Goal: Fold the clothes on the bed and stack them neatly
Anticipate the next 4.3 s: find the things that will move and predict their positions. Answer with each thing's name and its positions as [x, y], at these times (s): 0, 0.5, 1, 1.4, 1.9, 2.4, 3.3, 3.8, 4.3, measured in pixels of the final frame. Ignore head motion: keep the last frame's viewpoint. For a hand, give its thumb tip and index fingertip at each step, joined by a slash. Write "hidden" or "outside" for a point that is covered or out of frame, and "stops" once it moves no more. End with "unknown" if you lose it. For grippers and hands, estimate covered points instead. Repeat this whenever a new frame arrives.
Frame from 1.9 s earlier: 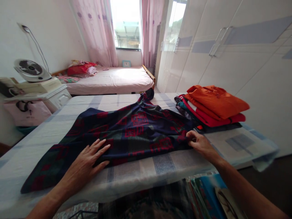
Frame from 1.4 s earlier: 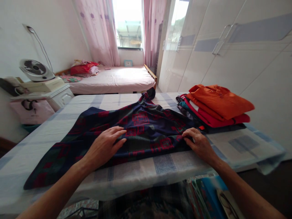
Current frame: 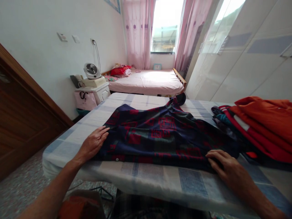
dark navy, green and red patterned shirt: [155, 137] [155, 137] [149, 134] [146, 128] [148, 131] [147, 128] [146, 124] [143, 124] [153, 123]
left hand: [108, 134]/[110, 129] [117, 112]/[124, 107] [125, 110]/[127, 110] [114, 98]/[112, 101] [117, 108]/[115, 108] [118, 108]/[116, 109] [115, 109]/[115, 107] [116, 107]/[116, 107] [122, 116]/[125, 111]
right hand: [209, 160]/[206, 158] [192, 117]/[193, 113] [183, 113]/[183, 114] [186, 107]/[185, 109] [182, 104]/[182, 111] [170, 105]/[173, 107] [175, 98]/[176, 98] [165, 102]/[164, 103] [175, 118]/[172, 111]

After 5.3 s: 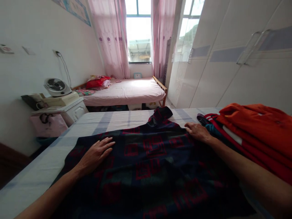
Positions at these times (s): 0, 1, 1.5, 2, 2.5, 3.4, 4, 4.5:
dark navy, green and red patterned shirt: [141, 167] [131, 158] [123, 190] [133, 194] [136, 191] [133, 191] [136, 190] [137, 189]
left hand: [110, 148]/[115, 141] [88, 140]/[90, 139] [59, 172]/[68, 166] [50, 194]/[65, 186] [84, 153]/[82, 156] [74, 158]/[76, 155] [68, 177]/[62, 185] [69, 178]/[65, 178]
right hand: [185, 127]/[183, 126] [163, 109]/[163, 108] [203, 144]/[198, 138] [219, 175]/[203, 168] [159, 138]/[159, 136] [163, 136]/[163, 137] [164, 139]/[163, 138] [164, 139]/[163, 138]

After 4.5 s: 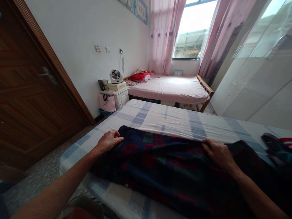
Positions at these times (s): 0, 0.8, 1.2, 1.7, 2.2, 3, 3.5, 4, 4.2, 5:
dark navy, green and red patterned shirt: [169, 172] [169, 170] [169, 168] [164, 167] [165, 167] [171, 169] [172, 170] [166, 169] [165, 166] [160, 160]
left hand: [123, 138]/[120, 138] [129, 127]/[127, 122] [129, 123]/[128, 116] [129, 124]/[130, 118] [130, 127]/[132, 120] [126, 134]/[123, 134] [126, 144]/[125, 139] [123, 131]/[117, 135] [124, 134]/[122, 135] [132, 153]/[133, 136]
right hand: [203, 144]/[202, 143] [203, 144]/[202, 143] [204, 143]/[202, 142] [197, 137]/[197, 141] [195, 142]/[193, 139] [228, 179]/[219, 166] [225, 186]/[218, 173] [168, 142]/[165, 139] [152, 138]/[149, 135] [133, 144]/[133, 141]

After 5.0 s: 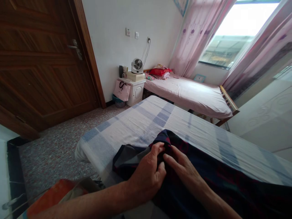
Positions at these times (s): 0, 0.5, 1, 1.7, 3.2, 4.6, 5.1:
dark navy, green and red patterned shirt: [192, 181] [197, 189] [201, 191] [202, 193] [189, 186] [191, 186] [193, 188]
left hand: [162, 163]/[165, 143] [157, 155]/[158, 143] [165, 139]/[173, 138] [166, 127]/[168, 125] [144, 131]/[142, 131] [147, 135]/[153, 131] [147, 130]/[143, 124]
right hand: [165, 153]/[161, 147] [173, 153]/[168, 144] [176, 156]/[172, 145] [172, 160]/[170, 151] [175, 130]/[172, 124] [170, 125]/[168, 130] [176, 173]/[169, 162]

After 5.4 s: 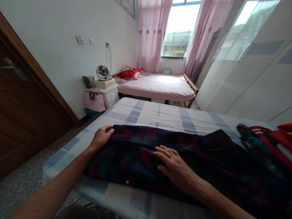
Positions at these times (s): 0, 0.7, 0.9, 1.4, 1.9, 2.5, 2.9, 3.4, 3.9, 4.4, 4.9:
dark navy, green and red patterned shirt: [162, 159] [168, 163] [162, 161] [181, 167] [168, 161] [171, 165] [173, 165] [169, 162] [169, 163] [170, 163] [172, 165]
left hand: [115, 129]/[115, 125] [132, 133]/[134, 127] [145, 151]/[148, 140] [168, 150]/[168, 135] [180, 169]/[183, 155] outside outside [136, 142]/[132, 133] [144, 147]/[146, 139] [173, 178]/[174, 179] [141, 151]/[140, 139]
right hand: [160, 166]/[153, 154] [217, 151]/[213, 140] [221, 149]/[223, 143] [259, 157]/[253, 154] [246, 184]/[221, 165] [229, 151]/[221, 148] [228, 157]/[219, 154] [221, 146]/[217, 147] [210, 154]/[206, 147] [206, 155]/[202, 154] [202, 155]/[198, 144]

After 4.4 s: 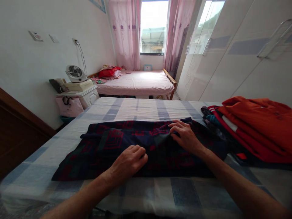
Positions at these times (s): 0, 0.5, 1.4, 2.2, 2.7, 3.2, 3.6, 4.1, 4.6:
dark navy, green and red patterned shirt: [144, 148] [144, 149] [144, 149] [144, 149] [138, 147] [131, 145] [107, 155] [114, 150] [144, 137]
left hand: [143, 160]/[146, 161] [117, 145]/[116, 134] [85, 141]/[88, 138] [85, 138]/[88, 134] [164, 145]/[160, 134] [152, 142]/[156, 137] [72, 196]/[73, 182] [89, 156]/[90, 152] [116, 125]/[119, 121]
right hand: [173, 135]/[170, 136] [172, 136]/[170, 129] [209, 128]/[205, 122] [231, 159]/[230, 154] unknown

